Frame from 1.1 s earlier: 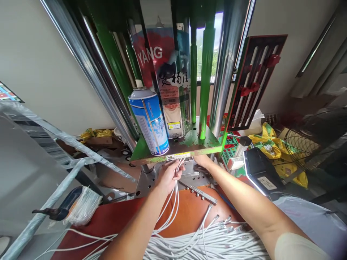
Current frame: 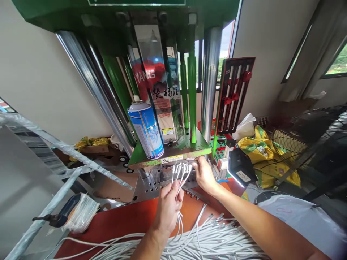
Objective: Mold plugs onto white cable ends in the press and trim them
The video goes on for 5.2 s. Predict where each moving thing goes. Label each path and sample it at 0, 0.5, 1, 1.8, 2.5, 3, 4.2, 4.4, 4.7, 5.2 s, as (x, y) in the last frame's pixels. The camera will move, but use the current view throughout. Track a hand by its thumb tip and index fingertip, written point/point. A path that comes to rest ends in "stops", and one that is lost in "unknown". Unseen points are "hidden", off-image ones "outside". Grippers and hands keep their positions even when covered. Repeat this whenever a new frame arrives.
bunch of white cables with molded plugs: (178, 189) (178, 208) (188, 207) (198, 213) (205, 231) (209, 226) (207, 223) (205, 222) (201, 230) (203, 232)
metal jig bar with pins: (191, 165) (201, 181) (208, 182) stops
white plastic runner scrap: (182, 169) (186, 191) (198, 189) (226, 194) hidden hidden hidden hidden hidden hidden
left hand: (181, 181)/(185, 187) (178, 209)/(180, 214) (190, 208)/(193, 215) (185, 213)/(198, 209) (194, 240)/(201, 228) (193, 233)/(203, 224) (198, 223)/(205, 214) (194, 217)/(203, 211) (196, 215)/(202, 209) (197, 219)/(202, 211)
right hand: (196, 162)/(196, 163) (213, 180)/(214, 185) (204, 200)/(193, 185) (227, 187)/(224, 188) (250, 215)/(238, 213) (227, 216)/(225, 219) (228, 217)/(226, 214) (230, 240)/(226, 237) (223, 247)/outside (226, 249)/outside

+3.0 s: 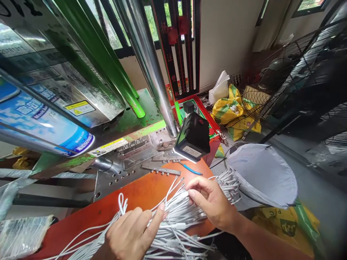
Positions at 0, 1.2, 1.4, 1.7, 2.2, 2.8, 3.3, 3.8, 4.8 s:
bunch of white cables with molded plugs: (169, 207) (167, 204) (165, 204) (162, 212) (164, 213) (171, 210) (177, 210) (179, 208) (178, 206)
left hand: (154, 218)/(162, 207) (160, 205)/(164, 196) (152, 204)/(162, 194) (158, 198)/(164, 190) (160, 200)/(165, 191) (167, 203)/(170, 191) (176, 214)/(179, 199) (177, 213)/(180, 201) (167, 219)/(176, 204)
right hand: (188, 191)/(187, 193) (190, 189)/(188, 188) (190, 212)/(188, 209) (183, 222)/(186, 238) (184, 224)/(185, 233) (190, 214)/(185, 213) (188, 213)/(186, 212) (192, 210)/(186, 207) (194, 201)/(191, 198)

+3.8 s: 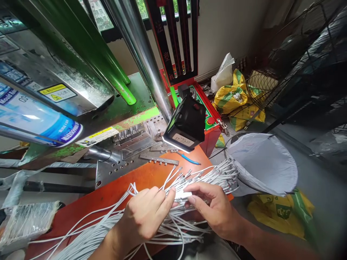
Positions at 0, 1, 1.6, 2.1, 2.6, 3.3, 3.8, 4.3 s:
bunch of white cables with molded plugs: (175, 196) (174, 196) (173, 200) (170, 196) (169, 193) (162, 190) (162, 186) (167, 184)
left hand: (173, 202)/(176, 190) (162, 207)/(171, 193) (162, 210)/(171, 195) (161, 203)/(167, 198) (170, 186)/(162, 204) (157, 174)/(161, 193) stops
right hand: (187, 199)/(182, 196) (190, 190)/(188, 188) (179, 195)/(177, 198) (184, 188)/(181, 191) (184, 181)/(180, 177) (183, 180)/(179, 176) (178, 174)/(174, 176) (178, 176)/(180, 183)

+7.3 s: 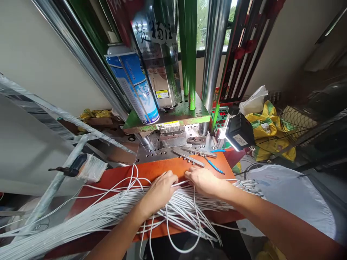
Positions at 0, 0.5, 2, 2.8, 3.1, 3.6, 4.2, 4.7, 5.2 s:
bunch of white cables with bare connectors: (173, 187) (183, 187) (175, 174) (177, 179) (174, 179) (174, 180) (175, 179) stops
metal jig bar with pins: (188, 157) (188, 157) (185, 159) (180, 161) (183, 157) (182, 159) stops
left hand: (177, 186)/(176, 188) (186, 190)/(177, 207) (186, 164)/(183, 172) (188, 167)/(184, 176) (181, 161)/(182, 167) (184, 164)/(181, 171) (188, 163)/(181, 172) (181, 161)/(178, 168) (182, 161)/(177, 167)
right hand: (194, 178)/(190, 181) (203, 180)/(205, 180) (196, 165)/(195, 167) (190, 170)/(191, 174) (192, 162)/(193, 167) stops

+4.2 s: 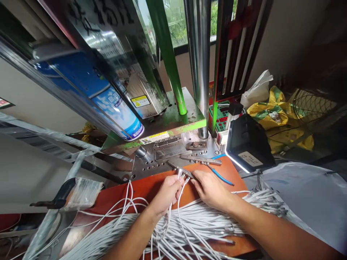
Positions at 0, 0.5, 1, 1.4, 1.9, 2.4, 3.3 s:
left hand: (188, 176)/(182, 187) (180, 174)/(178, 182) (180, 174)/(177, 181) (183, 170)/(179, 180) (173, 172)/(171, 182) (174, 176)/(170, 185) (174, 176)/(173, 183)

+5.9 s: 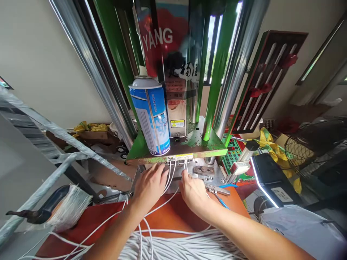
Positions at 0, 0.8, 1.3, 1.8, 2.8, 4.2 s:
left hand: (165, 173)/(166, 171) (161, 190)/(160, 196) (173, 171)/(180, 163) (174, 172)/(180, 165) (174, 172)/(180, 167) (175, 170)/(180, 162)
right hand: (182, 182)/(182, 179) (191, 167)/(189, 162) (185, 167)/(183, 164) stops

